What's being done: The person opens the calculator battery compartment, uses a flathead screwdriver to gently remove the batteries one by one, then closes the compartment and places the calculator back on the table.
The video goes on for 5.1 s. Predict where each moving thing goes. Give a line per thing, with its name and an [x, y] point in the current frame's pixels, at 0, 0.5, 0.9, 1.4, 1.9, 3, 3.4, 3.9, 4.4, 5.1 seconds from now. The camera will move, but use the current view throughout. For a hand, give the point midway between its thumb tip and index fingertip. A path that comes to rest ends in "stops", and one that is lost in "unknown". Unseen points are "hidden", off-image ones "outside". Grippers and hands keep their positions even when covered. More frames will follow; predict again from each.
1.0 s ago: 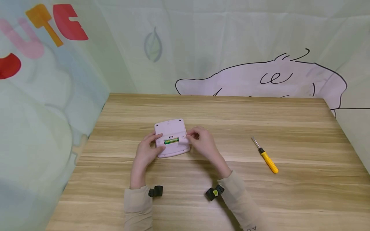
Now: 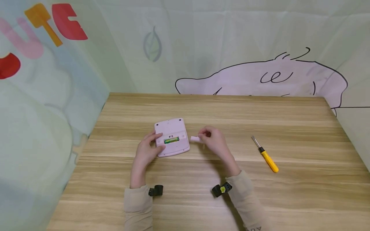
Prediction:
right hand: [192, 135] [195, 135] [196, 136] [196, 136] [197, 136] [197, 136] [198, 135] [202, 137] [210, 136] [222, 137]

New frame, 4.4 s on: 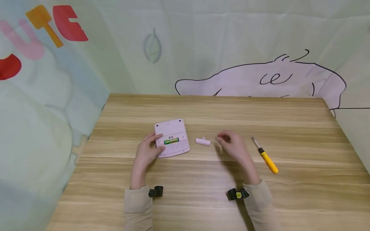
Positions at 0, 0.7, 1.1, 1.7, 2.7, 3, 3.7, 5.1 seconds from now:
right hand: [210, 137] [222, 138] [231, 138] [242, 140] [254, 150] [255, 153] [255, 155] [252, 155]

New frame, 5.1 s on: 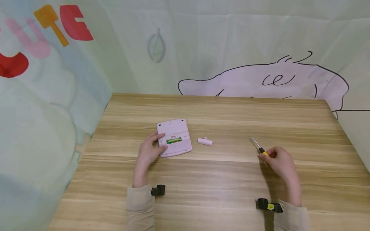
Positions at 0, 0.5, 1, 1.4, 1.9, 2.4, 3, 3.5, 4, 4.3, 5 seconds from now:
yellow-handled screwdriver: [265, 153] [264, 153] [260, 152] [255, 152] [248, 151] [244, 152] [239, 153] [234, 154] [228, 156] [225, 156] [218, 153]
right hand: [254, 155] [253, 155] [250, 153] [246, 152] [239, 152] [234, 151] [230, 152] [225, 154] [219, 156] [216, 157] [210, 154]

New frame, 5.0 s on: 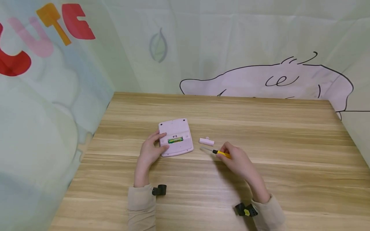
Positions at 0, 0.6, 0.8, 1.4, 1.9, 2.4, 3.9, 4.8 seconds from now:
yellow-handled screwdriver: [221, 153] [217, 151] [215, 150] [208, 149] [204, 147] [202, 146] [196, 143] [189, 140]
right hand: [212, 154] [207, 152] [206, 151] [199, 150] [195, 148] [193, 147] [188, 145] [183, 141]

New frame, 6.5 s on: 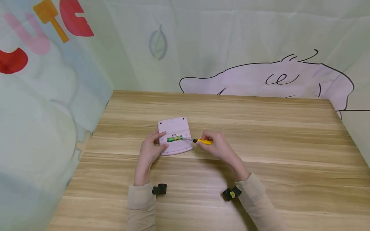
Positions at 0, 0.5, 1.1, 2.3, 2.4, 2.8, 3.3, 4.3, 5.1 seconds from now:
yellow-handled screwdriver: [201, 141] [200, 139] [200, 139] [208, 137] [209, 137] [210, 137] [215, 139] [224, 141] [232, 142]
right hand: [193, 144] [191, 143] [192, 142] [198, 138] [199, 138] [200, 138] [206, 140] [217, 141] [226, 139]

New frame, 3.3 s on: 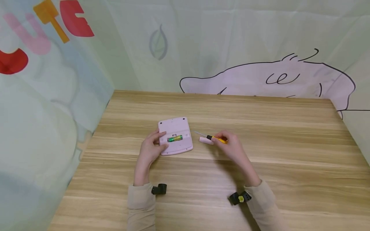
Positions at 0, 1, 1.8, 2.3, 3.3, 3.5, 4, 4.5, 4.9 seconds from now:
yellow-handled screwdriver: [215, 139] [224, 141] [232, 142] [239, 138] [247, 138] [248, 138] [248, 139] [248, 140] [247, 142]
right hand: [206, 139] [217, 141] [226, 138] [234, 136] [241, 136] [241, 136] [242, 136] [242, 138] [242, 139]

